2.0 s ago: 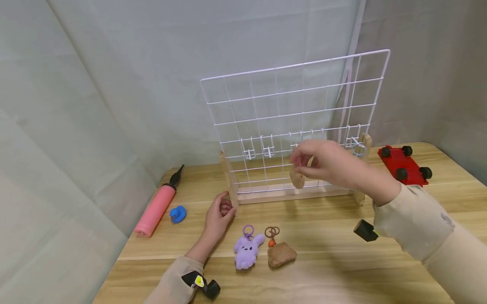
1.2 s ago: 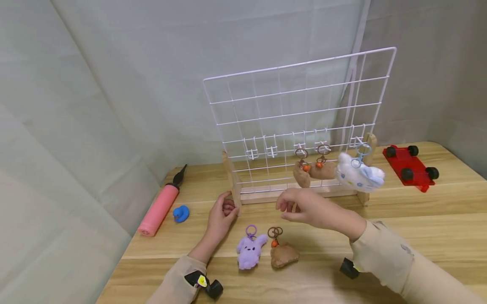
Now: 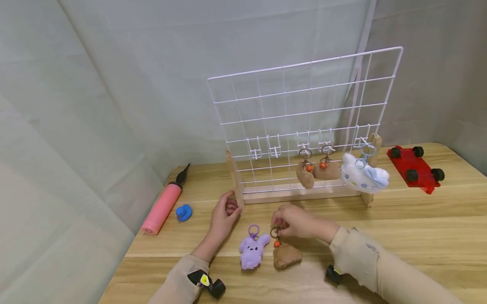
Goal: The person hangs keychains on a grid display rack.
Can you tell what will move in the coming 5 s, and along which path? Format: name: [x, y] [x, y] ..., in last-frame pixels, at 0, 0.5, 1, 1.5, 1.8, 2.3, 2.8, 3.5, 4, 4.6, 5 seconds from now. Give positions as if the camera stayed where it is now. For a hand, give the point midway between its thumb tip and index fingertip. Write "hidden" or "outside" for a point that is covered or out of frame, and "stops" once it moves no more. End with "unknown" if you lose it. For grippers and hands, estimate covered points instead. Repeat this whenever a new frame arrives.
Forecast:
brown plush keychain with orange bead: [286, 255] [286, 255] [285, 254] [286, 254] [286, 254] [285, 243] [285, 234] [285, 211] [283, 195] [283, 179] [283, 179]
right hand: [269, 232] [267, 234] [266, 232] [269, 230] [270, 227] [274, 217] [276, 208] [275, 187] [272, 169] [271, 155] [271, 154]

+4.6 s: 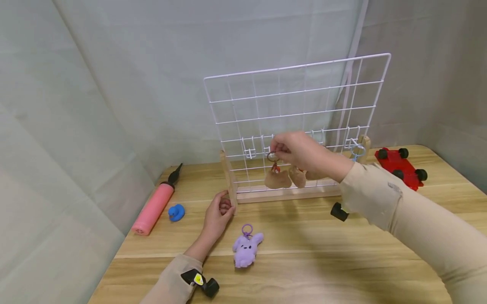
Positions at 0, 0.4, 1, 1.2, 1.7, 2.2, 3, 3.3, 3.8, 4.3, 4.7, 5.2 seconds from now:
right hand: [266, 155] [265, 154] [264, 156] [264, 155] [267, 154] [269, 158] [265, 178] [262, 189] [256, 203] [249, 214] [246, 218] [241, 226]

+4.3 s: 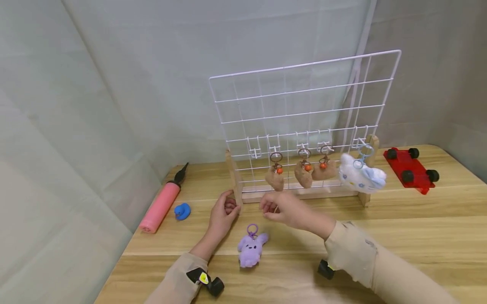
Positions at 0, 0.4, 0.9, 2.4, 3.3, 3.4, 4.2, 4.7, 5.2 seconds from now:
purple plush bunny keychain: [250, 250] [250, 250] [251, 250] [251, 250] [252, 248] [253, 248] [256, 220] [255, 200] [254, 185]
right hand: [254, 214] [251, 218] [246, 226] [244, 230] [244, 223] [244, 222] [246, 202] [244, 181] [244, 163]

